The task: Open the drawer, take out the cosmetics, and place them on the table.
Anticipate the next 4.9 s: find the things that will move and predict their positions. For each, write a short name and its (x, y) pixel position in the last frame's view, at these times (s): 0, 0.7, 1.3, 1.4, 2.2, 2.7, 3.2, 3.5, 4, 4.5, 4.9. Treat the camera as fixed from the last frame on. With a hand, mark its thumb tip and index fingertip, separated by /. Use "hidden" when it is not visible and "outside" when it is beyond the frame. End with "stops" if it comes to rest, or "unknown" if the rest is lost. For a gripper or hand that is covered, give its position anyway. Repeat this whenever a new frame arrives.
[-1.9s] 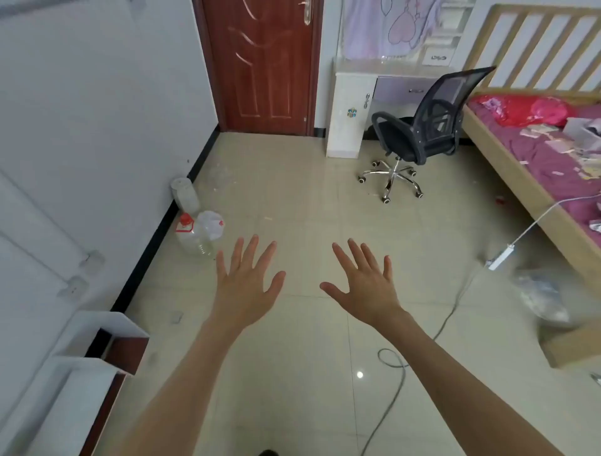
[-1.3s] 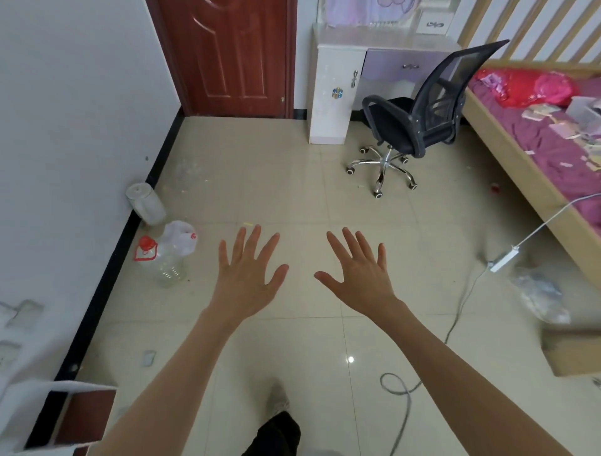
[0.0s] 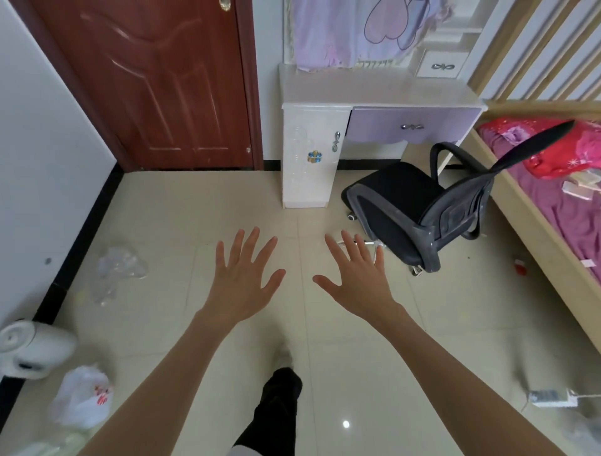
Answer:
left hand: (285, 268)/(272, 238) (343, 122)/(335, 115) (378, 80)/(372, 76) (383, 79)/(375, 77) (379, 114)/(378, 108) (388, 109)/(380, 107) (388, 103)/(382, 103) (388, 103)/(382, 103) (386, 110)/(381, 106) (386, 129)/(390, 129) (388, 139)/(385, 135)
right hand: (313, 272)/(328, 229) (354, 126)/(366, 106) (386, 89)/(395, 75) (387, 91)/(395, 78) (409, 120)/(406, 120) (420, 114)/(413, 118) (426, 120)/(419, 132) (424, 125)/(417, 131) (422, 126)/(418, 130) (418, 124)/(418, 127) (405, 133)/(410, 136)

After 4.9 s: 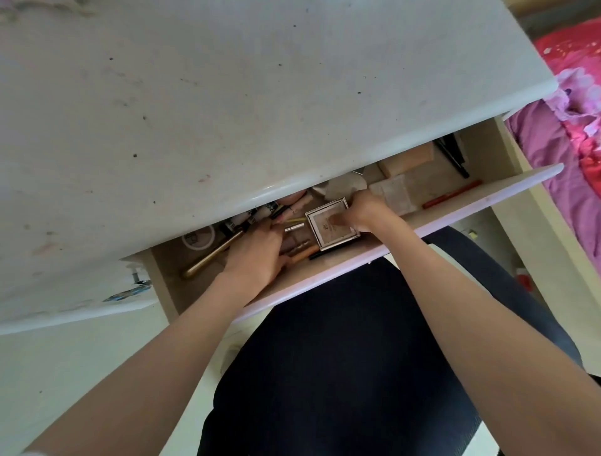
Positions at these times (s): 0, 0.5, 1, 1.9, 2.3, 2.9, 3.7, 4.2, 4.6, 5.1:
square silver compact: (332, 225) (326, 232) (229, 121) (140, 9) stops
short dusty-pink lip gloss: hidden (291, 250) (179, 166) (97, 1) stops
gold mascara tube: (212, 254) (212, 254) (212, 254) (212, 254) (212, 254) (224, 254) (241, 255) (131, 242) (98, 109) (58, 18)
small clear square eyeshadow: hidden hidden (238, 263) (238, 263) (238, 263) hidden hidden (139, 172) (78, 59) (127, 51)
slim silver-white makeup pen: (294, 228) (294, 228) (294, 228) (294, 228) (294, 228) (294, 228) (267, 253) (241, 139) (204, 53) outside
pale pink cosmetic tube: (294, 208) (294, 208) (294, 208) hidden hidden hidden (290, 244) (276, 163) (221, 72) (185, 6)
left hand: (289, 257)/(280, 229) (285, 255)/(286, 237) (173, 178)/(169, 152) (110, 57)/(84, 2) (164, 192)/(177, 175) (235, 253)/(236, 224) (250, 268)/(247, 251) (154, 180)/(154, 183) (89, 61)/(81, 66) (65, 20)/(72, 25)
right hand: (331, 217)/(347, 206) (336, 225)/(333, 212) (254, 132)/(255, 127) (148, 59)/(140, 14) (238, 197)/(238, 181) (291, 238)/(291, 214) (292, 247)/(293, 248) (254, 169)/(257, 184) (210, 76)/(211, 85) (172, 44)/(186, 11)

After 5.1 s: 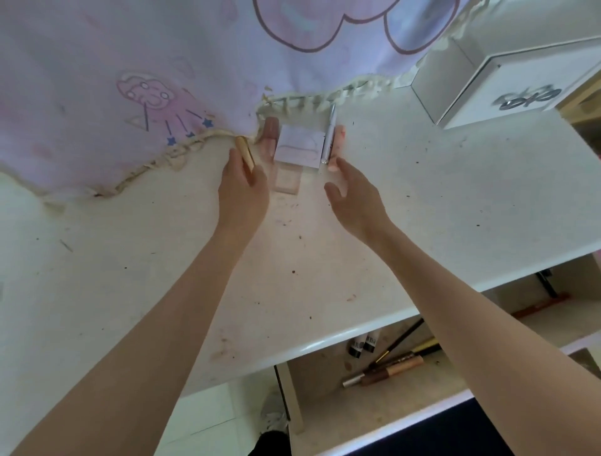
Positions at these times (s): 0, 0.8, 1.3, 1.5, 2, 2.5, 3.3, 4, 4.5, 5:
pair of small black-capped sticks: (363, 343) (363, 343) (372, 327) (371, 327) (353, 345) (352, 356) (279, 237) (323, 174) (317, 165) (317, 165)
bunch of yellow makeup brushes: (418, 348) (418, 348) (392, 348) (397, 357) (410, 359) (431, 367) (376, 281) (348, 208) (333, 205) (333, 205)
brown makeup pen with silver cap: (374, 371) (374, 371) hidden hidden hidden (377, 374) (379, 192) (348, 138) stops
peach concealer pen with brown cap: (394, 369) (394, 369) (394, 369) (394, 369) (371, 367) (370, 350) (376, 190) (363, 143) (406, 161) (406, 161)
left hand: (257, 164)/(254, 162) (368, 408)/(368, 383) (380, 342)/(360, 315) (377, 335)/(355, 314) (358, 361)/(353, 344) (365, 368)/(371, 354) (292, 245)/(277, 214) (314, 189)/(308, 147) (338, 275)/(333, 242) (349, 361)/(344, 328)
right hand: (330, 181)/(339, 153) (425, 369)/(411, 350) (416, 352)/(400, 337) (402, 363)/(403, 351) (393, 373)/(396, 375) (409, 374)/(407, 375) (374, 235)/(372, 237) (365, 166)/(355, 163) (360, 254)/(347, 223) (411, 353)/(396, 317)

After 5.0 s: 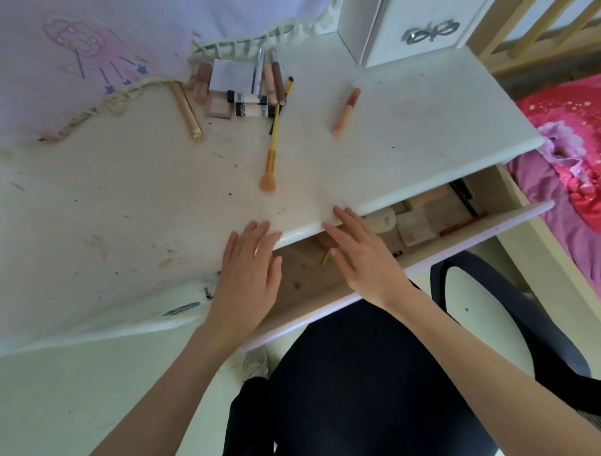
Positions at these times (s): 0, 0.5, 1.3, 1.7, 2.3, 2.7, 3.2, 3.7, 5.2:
peach concealer pen with brown cap: (346, 112) (346, 112) (346, 112) (346, 112) (346, 112) (346, 112) (346, 112) (396, 129) (305, 119)
dark rectangular UNNY bottle: hidden hidden (279, 265) (284, 260) (301, 271) (250, 223) (229, 146) stops
rounded pink compact: (337, 238) (337, 238) (337, 238) (337, 255) (354, 265) (320, 207) (285, 131) stops
small round white jar: (263, 265) (263, 265) (263, 265) (263, 265) (263, 265) (263, 265) (263, 265) (263, 265) (277, 305)
left hand: (277, 255)/(277, 236) (325, 318)/(333, 305) (333, 316)/(337, 311) (275, 286)/(289, 244) (305, 281)/(302, 250) (257, 207)/(249, 193) (220, 129)/(205, 119) (236, 192)/(211, 157) (278, 311)/(288, 302)
right hand: (331, 247)/(324, 228) (385, 301)/(388, 291) (364, 292)/(368, 283) (337, 262)/(358, 240) (349, 260)/(354, 247) (329, 201)/(333, 193) (295, 141)/(305, 125) (360, 151)/(363, 150) (349, 241)/(357, 242)

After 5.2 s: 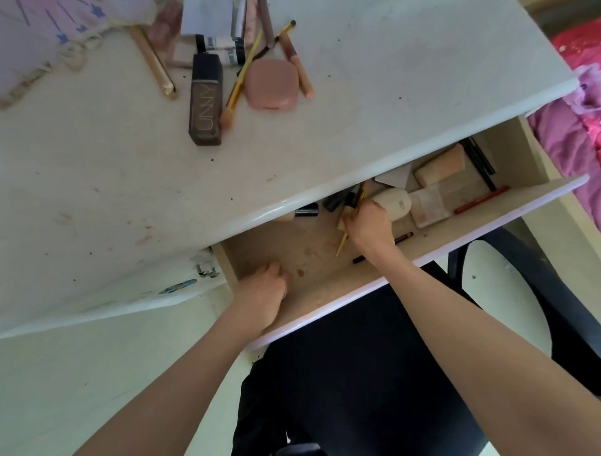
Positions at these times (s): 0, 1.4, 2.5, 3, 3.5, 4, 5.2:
small round white jar: (272, 280) (287, 285) (163, 149) (174, 89) (174, 82) stops
black-capped beige concealer with thin brushes: (349, 211) (356, 218) (277, 109) (233, 64) (237, 68) stops
beige foundation bottle with black cap: (296, 213) (296, 213) (296, 213) (296, 213) (296, 213) (296, 213) (309, 254)
dark navy lipstick: (336, 199) (336, 199) (336, 199) (336, 199) (336, 199) (336, 199) (354, 205)
left hand: (274, 286)/(285, 277) (289, 283)/(292, 268) (147, 134)/(141, 134) (159, 97)/(164, 90) (218, 246)/(210, 208) (287, 261)/(299, 223) (301, 269)/(303, 239)
right hand: (349, 210)/(358, 210) (359, 231)/(366, 223) (267, 125)/(264, 120) (236, 52)/(230, 48) (295, 230)/(292, 210) (345, 233)/(336, 201) (354, 215)/(358, 212)

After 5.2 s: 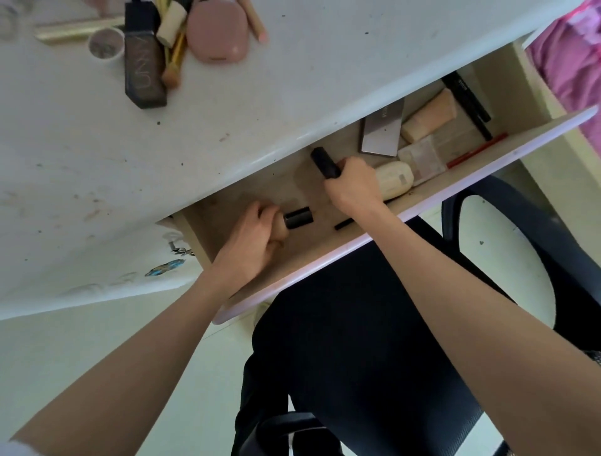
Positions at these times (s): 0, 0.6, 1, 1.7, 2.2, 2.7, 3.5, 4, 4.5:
beige foundation bottle with black cap: (284, 223) (88, 117) (73, 68) (58, 22) stops
dark navy lipstick: (327, 165) (218, 101) (183, 61) (183, 35) stops
cream oval bottle: (392, 180) (392, 180) (392, 180) (392, 180) (392, 180) (392, 180) (381, 189) (310, 174) (224, 95)
translucent square palette: (423, 160) (423, 160) (423, 160) (423, 160) (423, 160) (416, 160) (410, 161) (376, 125) (303, 75)
left hand: (277, 239)/(277, 208) (122, 135)/(89, 105) (79, 85)/(52, 51) (92, 121)/(70, 91) (208, 219)/(192, 186) (362, 184)/(362, 161) (381, 195)/(367, 183) (310, 169)/(298, 153) (222, 110)/(181, 95)
right hand: (328, 176)/(334, 172) (227, 120)/(221, 117) (183, 73)/(195, 67) (204, 106)/(209, 81) (317, 200)/(320, 171) (422, 160)/(426, 153) (425, 141)/(424, 138) (391, 102)/(384, 107) (314, 88)/(312, 81)

